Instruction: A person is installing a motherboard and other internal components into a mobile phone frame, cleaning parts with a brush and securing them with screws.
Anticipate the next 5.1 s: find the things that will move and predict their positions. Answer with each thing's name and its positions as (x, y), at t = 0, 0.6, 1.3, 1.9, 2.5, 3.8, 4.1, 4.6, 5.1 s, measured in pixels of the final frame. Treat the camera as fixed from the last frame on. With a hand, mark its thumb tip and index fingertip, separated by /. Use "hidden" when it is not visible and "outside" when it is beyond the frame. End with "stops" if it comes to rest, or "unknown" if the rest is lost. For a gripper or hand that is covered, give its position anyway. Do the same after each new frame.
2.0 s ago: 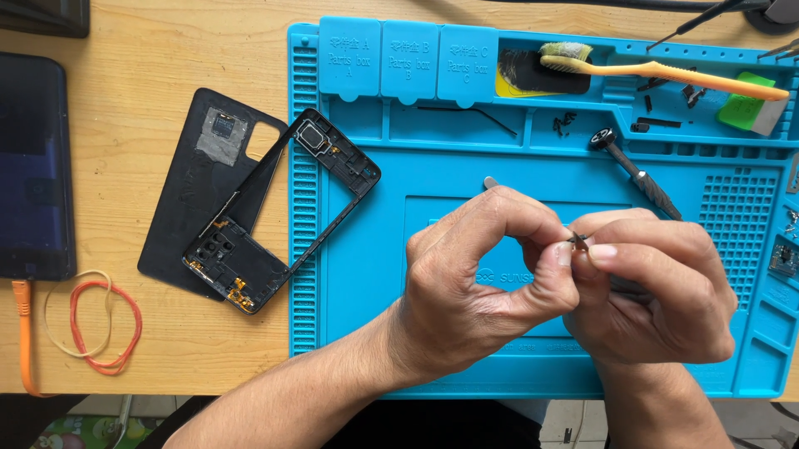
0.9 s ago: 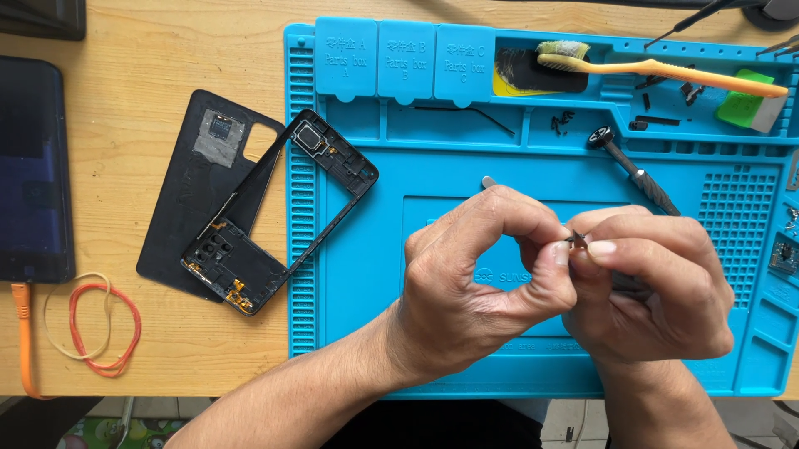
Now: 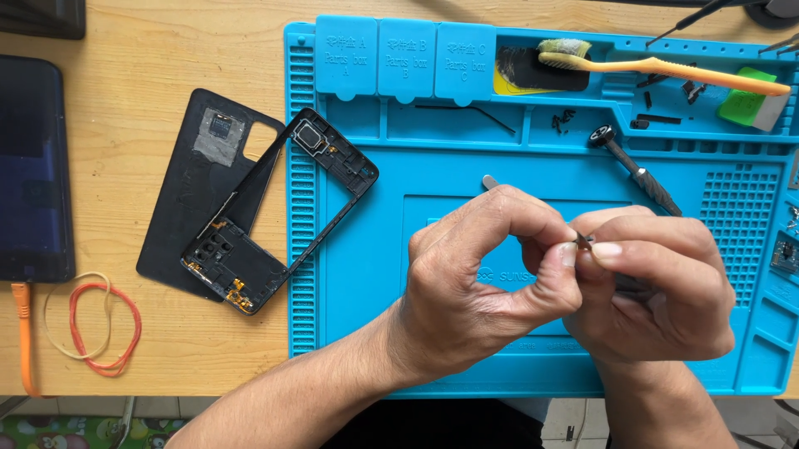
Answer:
small black phone part: (579, 241) (575, 240) (579, 244) (582, 242) (577, 241) hidden (582, 231) (591, 225) (594, 234)
pointed metal craft blade: (587, 242) (585, 240) (589, 244) (588, 245) (586, 242) (591, 227) (586, 217) (604, 198) (609, 206)
left hand: (564, 237)/(557, 246) (564, 238)/(557, 248) (568, 242)/(560, 250) (565, 239)/(560, 248) (568, 240)/(561, 251) (570, 239)/(572, 244) (576, 234)/(582, 229) (585, 232)/(597, 214) (588, 238)/(606, 226)
right hand: (577, 250)/(611, 252) (565, 251)/(610, 253) (568, 256)/(615, 259) (579, 253)/(610, 254) (568, 252)/(611, 255) (594, 248)/(596, 245) (589, 243)/(589, 236) (603, 226)/(605, 213) (607, 222)/(611, 223)

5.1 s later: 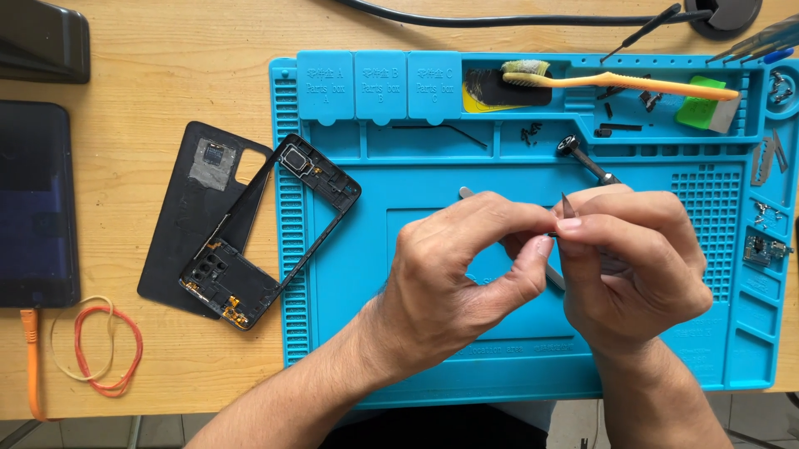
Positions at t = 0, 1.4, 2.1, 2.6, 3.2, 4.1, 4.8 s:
small black phone part: (553, 234) (540, 243) (542, 245) (546, 245) (544, 245) (545, 246) (551, 253)
pointed metal craft blade: (568, 208) (550, 250) (554, 251) (559, 257) (551, 250) (553, 252) (561, 263)
left hand: (544, 238)/(557, 226) (527, 244)/(533, 255) (530, 244)/(534, 256) (533, 245)/(540, 258) (535, 244)/(541, 251) (537, 247)/(545, 256) (538, 251)/(546, 261)
right hand: (567, 224)/(571, 225) (536, 252)/(571, 253) (542, 253)/(574, 254) (545, 260)/(579, 262) (546, 255)/(571, 254) (544, 259)/(572, 257) (545, 271)/(577, 269)

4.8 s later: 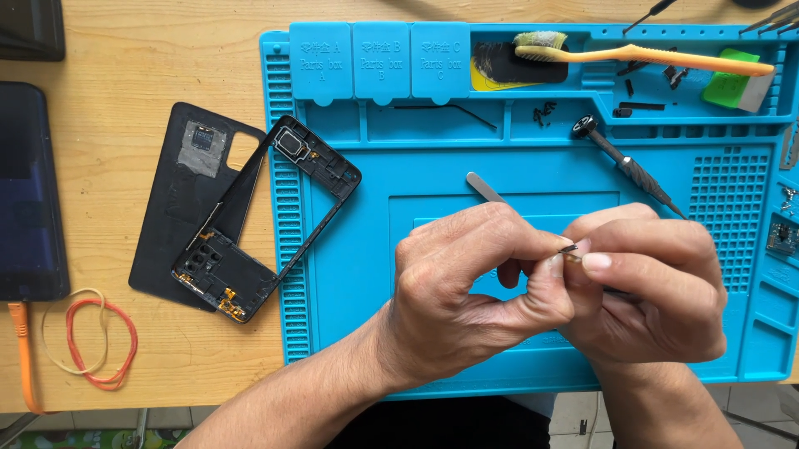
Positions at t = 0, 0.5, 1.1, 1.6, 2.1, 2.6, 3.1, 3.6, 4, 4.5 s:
small black phone part: (568, 249) (563, 246) (571, 250) (568, 248) (585, 267) (586, 270) (580, 264) (576, 257) (577, 256) (583, 259)
pointed metal craft blade: (576, 258) (568, 249) (579, 257) (572, 254) (630, 265) (616, 268) (589, 276) (582, 265) (589, 265) (589, 267)
left hand: (553, 246)/(562, 258) (547, 242)/(560, 253) (556, 248)/(565, 260) (555, 245)/(567, 259) (559, 261)/(574, 267) (564, 268)/(566, 283) (569, 265)/(569, 280) (561, 250)/(567, 269) (557, 250)/(566, 266) (567, 255)/(571, 272)
right hand: (558, 266)/(594, 264) (554, 260)/(589, 255) (568, 258)/(611, 267) (563, 260)/(594, 256) (632, 268)/(675, 272) (617, 272)/(676, 273) (557, 287)/(618, 286) (558, 281)/(602, 271) (569, 279)/(614, 273) (563, 278)/(611, 278)

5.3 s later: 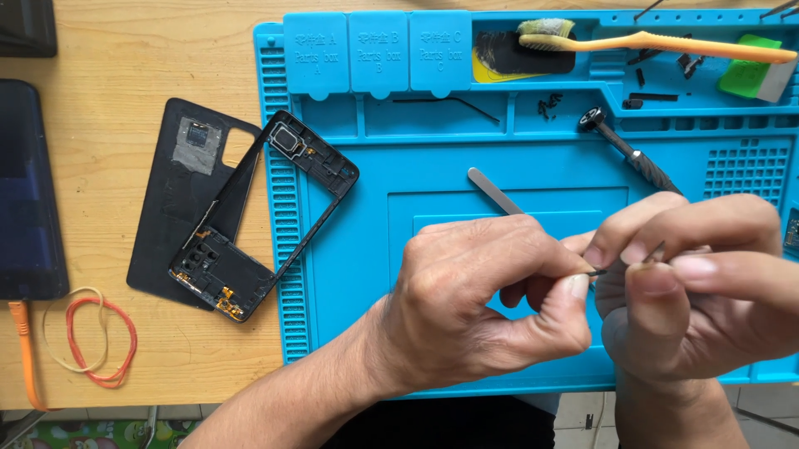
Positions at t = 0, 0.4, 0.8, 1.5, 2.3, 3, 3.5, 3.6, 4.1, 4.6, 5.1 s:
small black phone part: (595, 272) (590, 274) (594, 276) (585, 258) (588, 270) (583, 261) (600, 273) stops
pointed metal craft blade: (657, 253) (592, 239) (604, 241) (634, 258) (609, 276) (591, 263) (619, 274) stops
left hand: (564, 270)/(572, 283) (562, 272)/(555, 298) (571, 278)/(582, 281) (566, 259)/(573, 257) (575, 267)/(576, 275) (568, 259)/(581, 261) (584, 263)/(594, 269) (583, 265)/(593, 271) (577, 271)/(600, 274) (582, 273)/(593, 275) (582, 275)/(586, 283)
right hand: (655, 271)/(689, 270) (602, 276)/(610, 256) (607, 277)/(620, 262) (638, 267)/(688, 244) (582, 285)/(642, 288) (579, 281)/(621, 271) (611, 284)/(651, 283) (603, 285)/(648, 284) (568, 277)/(647, 290) (572, 280)/(643, 290) (587, 289)/(651, 295)

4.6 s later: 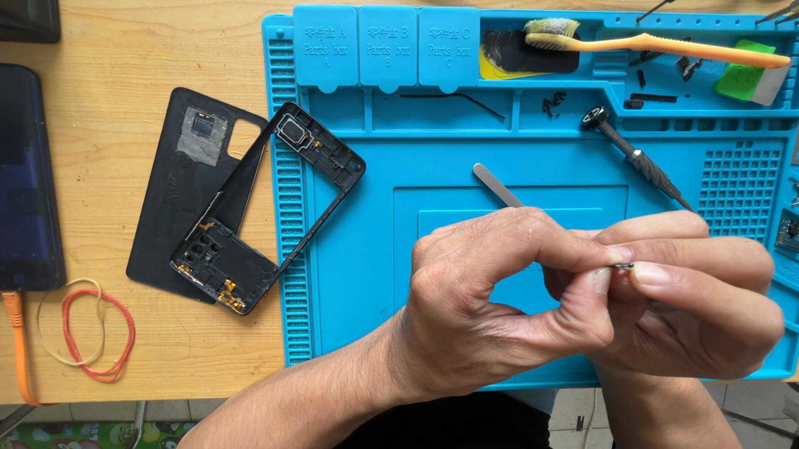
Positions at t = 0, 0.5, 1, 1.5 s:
small black phone part: (621, 266) (617, 263) (608, 264) (599, 253)
pointed metal craft blade: (627, 269) (630, 270) (618, 262) (601, 252)
left hand: (596, 261)/(607, 263) (596, 263)/(601, 271) (592, 262)/(598, 273) (581, 247)/(592, 265)
right hand: (582, 272)/(652, 281) (597, 280)/(661, 285) (592, 280)/(647, 281) (590, 270)/(627, 263)

